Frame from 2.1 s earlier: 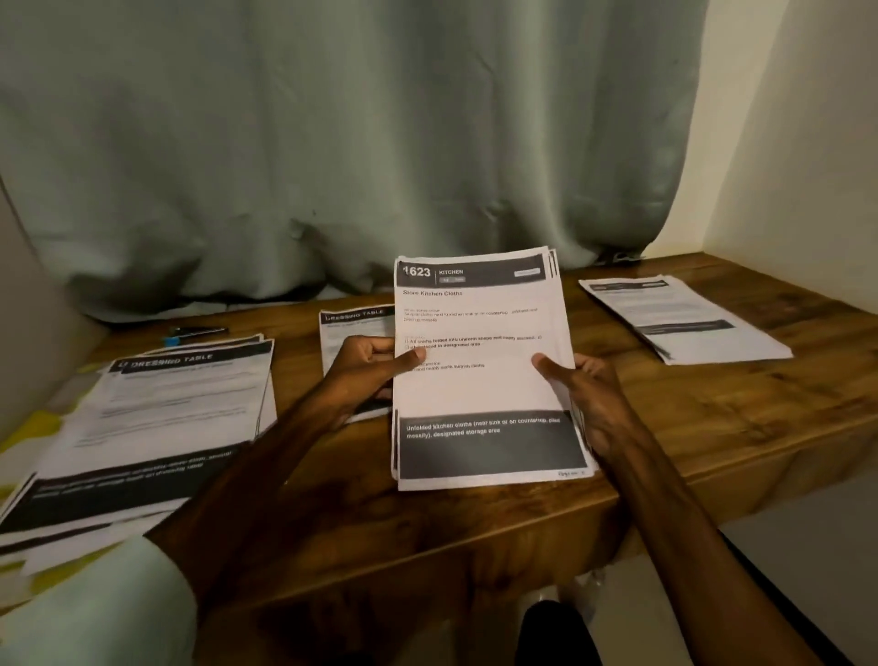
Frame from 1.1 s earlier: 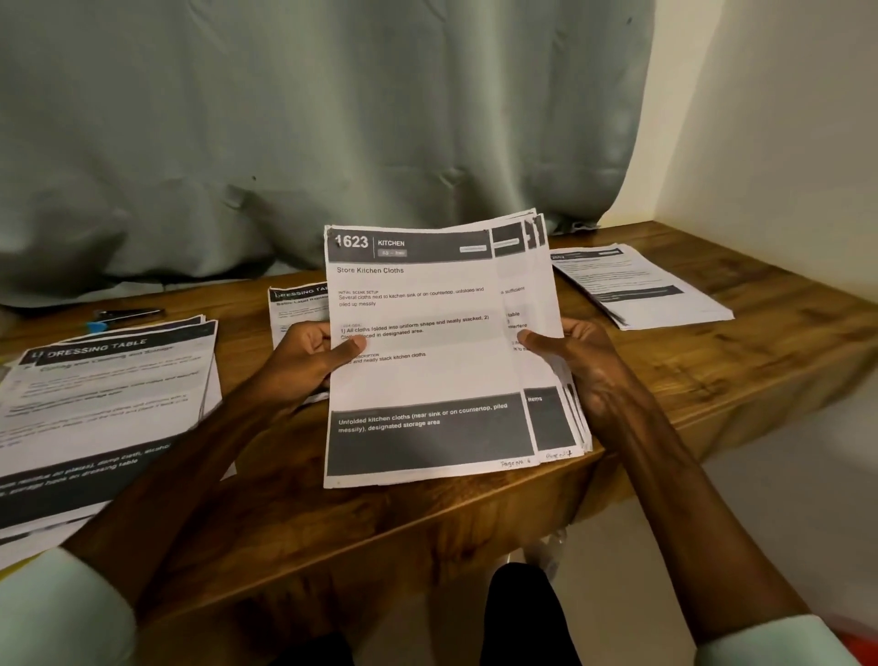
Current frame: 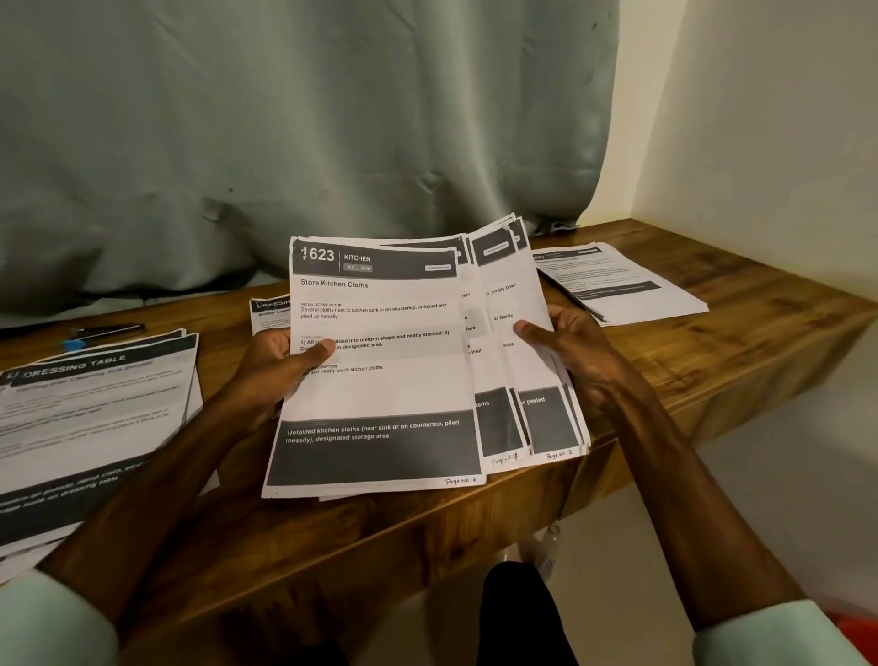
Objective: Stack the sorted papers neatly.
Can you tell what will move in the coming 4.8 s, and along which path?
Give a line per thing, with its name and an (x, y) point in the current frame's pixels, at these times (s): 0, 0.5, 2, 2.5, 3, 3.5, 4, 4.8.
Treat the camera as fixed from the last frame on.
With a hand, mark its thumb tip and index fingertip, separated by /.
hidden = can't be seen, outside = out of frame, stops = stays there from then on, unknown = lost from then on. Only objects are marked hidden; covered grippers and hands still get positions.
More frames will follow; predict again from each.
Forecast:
stack of printed papers: (425, 360) (419, 361) (522, 332) (531, 310) (545, 281) (445, 163) (385, 312) (392, 362)
bunch of papers headed 1623 Kitchen: hidden hidden (375, 359) (367, 364) (372, 372) (389, 403) (511, 438) (511, 438)
left hand: (329, 344)/(333, 333) (335, 344)/(339, 335) (325, 339)/(328, 332) (319, 341)/(322, 334) (324, 347)/(325, 340) (354, 345)/(297, 300) (217, 259)/(312, 279) (312, 336)/(313, 325)
right hand: (519, 329)/(514, 311) (511, 343)/(497, 342) (549, 320)/(555, 282) (575, 301)/(570, 279) (597, 259)/(595, 239) (518, 139)/(512, 118) (434, 283)/(429, 270) (444, 321)/(458, 329)

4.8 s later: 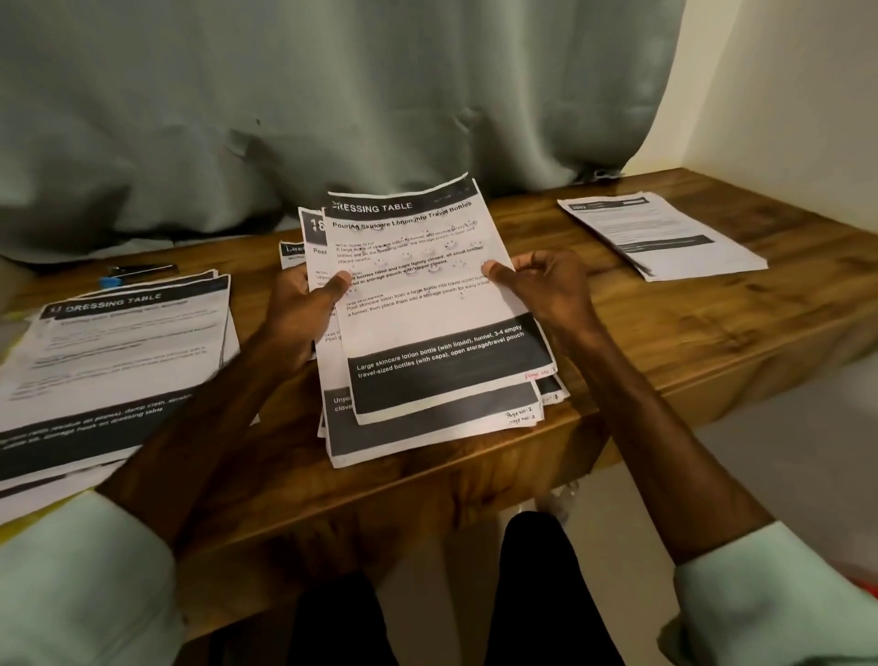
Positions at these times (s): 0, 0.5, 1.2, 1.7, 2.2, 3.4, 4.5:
stack of printed papers: (428, 309) (417, 308) (418, 320) (408, 314) (406, 333) (344, 305) (341, 266)
printed sheet about cleaning spray: hidden hidden hidden (549, 306) (561, 324) (575, 328) (552, 283)
left hand: (347, 278)/(347, 268) (324, 263)/(340, 256) (347, 275)/(349, 268) (330, 272)/(342, 270) (350, 285)/(359, 276) (289, 248)/(297, 250) (277, 233)/(282, 234)
right hand: (485, 267)/(498, 277) (493, 291)/(485, 271) (509, 285)/(498, 285) (536, 285)/(530, 273) (516, 276)/(512, 264) (596, 270)/(612, 274) (587, 211)/(582, 212)

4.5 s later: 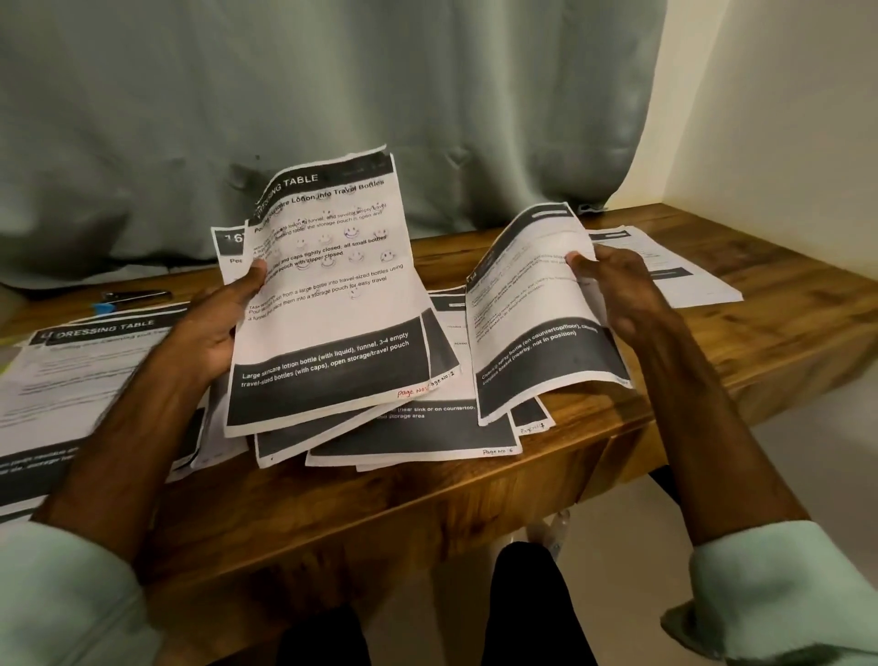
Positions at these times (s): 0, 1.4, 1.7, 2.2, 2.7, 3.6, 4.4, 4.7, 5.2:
stack of printed papers: (333, 295) (338, 284) (377, 348) (404, 381) (416, 396) (418, 392) (459, 285) (503, 168) (503, 227)
printed sheet about cleaning spray: (538, 313) (458, 386) (507, 401) (541, 420) hidden hidden hidden hidden hidden
left hand: (272, 264)/(277, 264) (282, 257)/(311, 263) (311, 293)/(313, 300) (348, 327)/(338, 317) (366, 346)/(349, 334) (367, 344)/(345, 331) (394, 271)/(389, 259) (436, 160)/(430, 163) (464, 198)/(452, 193)
right hand: (569, 246)/(565, 247) (481, 318)/(504, 297) (482, 318)/(486, 311) (492, 333)/(500, 340) (462, 334)/(488, 335) (461, 350)/(481, 337) (514, 267)/(522, 242) (561, 176)/(578, 158) (557, 192)/(572, 189)

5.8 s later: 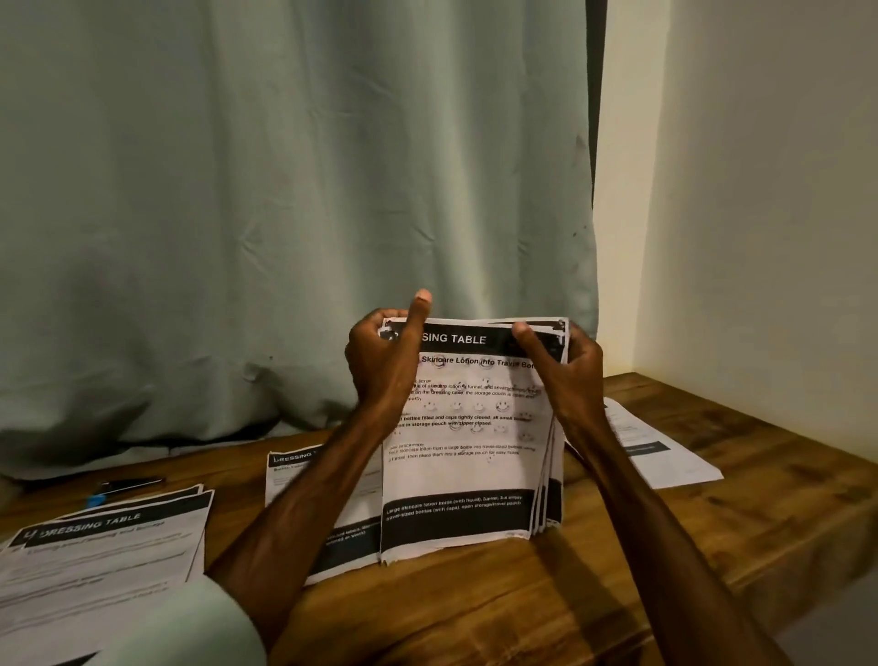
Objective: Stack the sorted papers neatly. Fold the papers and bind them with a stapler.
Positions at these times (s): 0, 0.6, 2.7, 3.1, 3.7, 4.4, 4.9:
stack of printed papers: (469, 437) (462, 435) (485, 444) (484, 443) (430, 493) (413, 563) (411, 570)
left hand: (420, 293)/(415, 324) (384, 323)/(399, 315) (442, 459)/(435, 452) (443, 454)/(437, 449) (390, 479)/(378, 466) outside/(490, 615) (455, 588)/(454, 568)
right hand: (522, 328)/(528, 331) (523, 308)/(515, 305) unknown

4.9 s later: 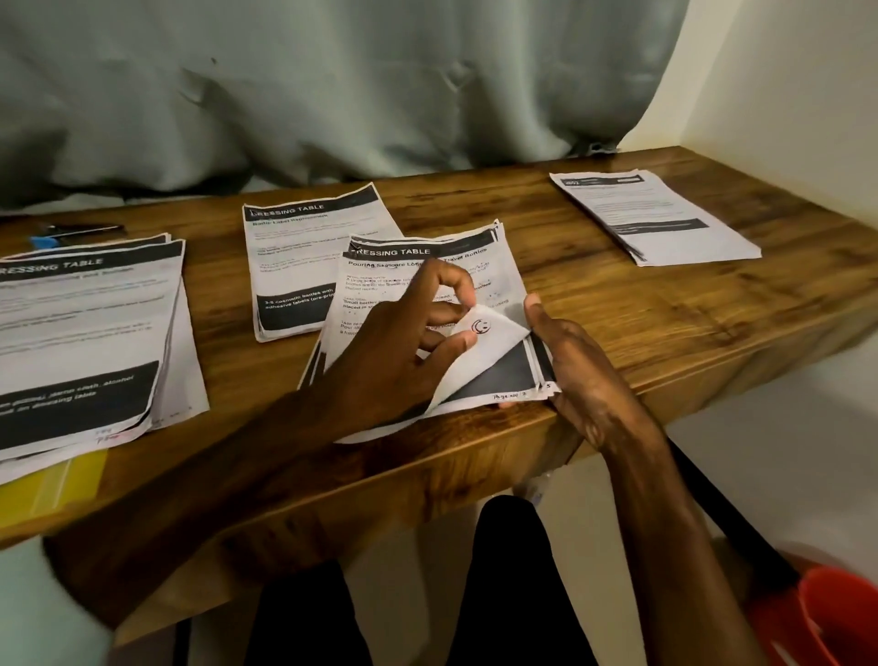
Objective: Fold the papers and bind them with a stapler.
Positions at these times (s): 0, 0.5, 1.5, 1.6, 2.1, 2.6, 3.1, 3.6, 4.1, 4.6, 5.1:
left hand: (473, 333)/(476, 311) (505, 399)/(507, 352) (500, 408)/(499, 361) (499, 407)/(501, 361) (459, 348)/(480, 348) (502, 404)/(495, 350) (477, 354)/(486, 337) (480, 359)/(475, 350) (480, 359)/(480, 336) (487, 383)/(489, 349) (480, 368)/(476, 363)
right hand: (528, 297)/(493, 323) (526, 298)/(488, 326) (526, 301)/(489, 328) (528, 302)/(489, 329) (528, 294)/(493, 331) (550, 287)/(492, 308) (551, 286)/(493, 303) (504, 380)/(505, 370) (515, 379)/(486, 337) (512, 376)/(485, 337) (513, 356)/(485, 335)

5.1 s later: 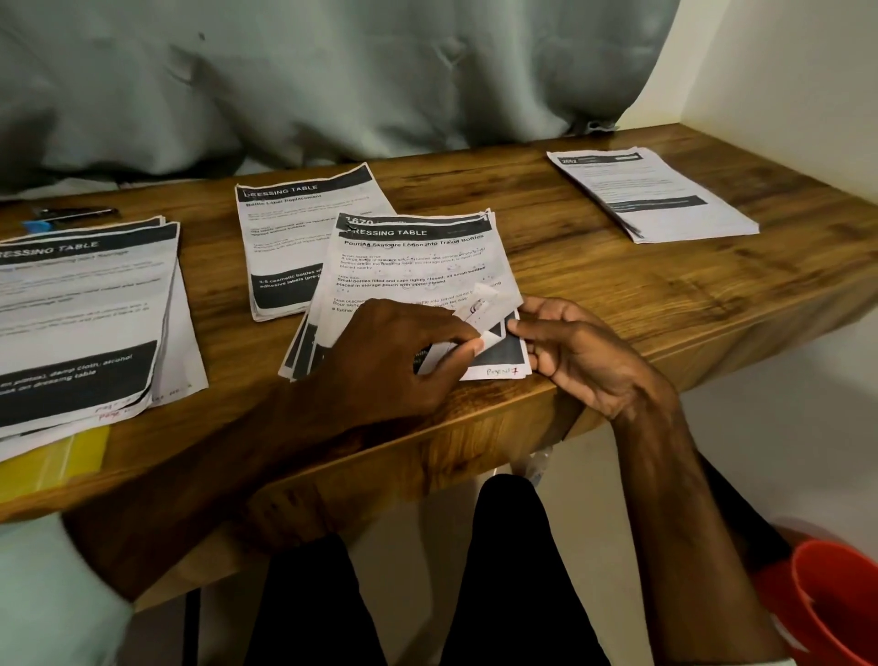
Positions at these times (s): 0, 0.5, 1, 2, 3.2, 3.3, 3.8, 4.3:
stack of printed papers: (409, 295) (410, 294) (410, 293) (407, 295) (400, 284) (398, 283) (383, 264) (428, 270)
printed sheet with dark bands: hidden hidden hidden hidden (471, 310) (471, 309) (505, 291) (624, 203)
left hand: (474, 342)/(470, 337) (457, 312)/(456, 319) (461, 316)/(459, 322) (467, 324)/(468, 327) (408, 248)/(396, 237) (406, 249)/(395, 239) (401, 216)/(388, 195) (483, 293)/(476, 272)
right hand: (508, 331)/(480, 311) (526, 347)/(488, 308) (525, 336)/(491, 309) (503, 323)/(479, 309) (517, 316)/(521, 324) (507, 303)/(517, 315) (576, 269)/(585, 274) (704, 215)/(723, 197)

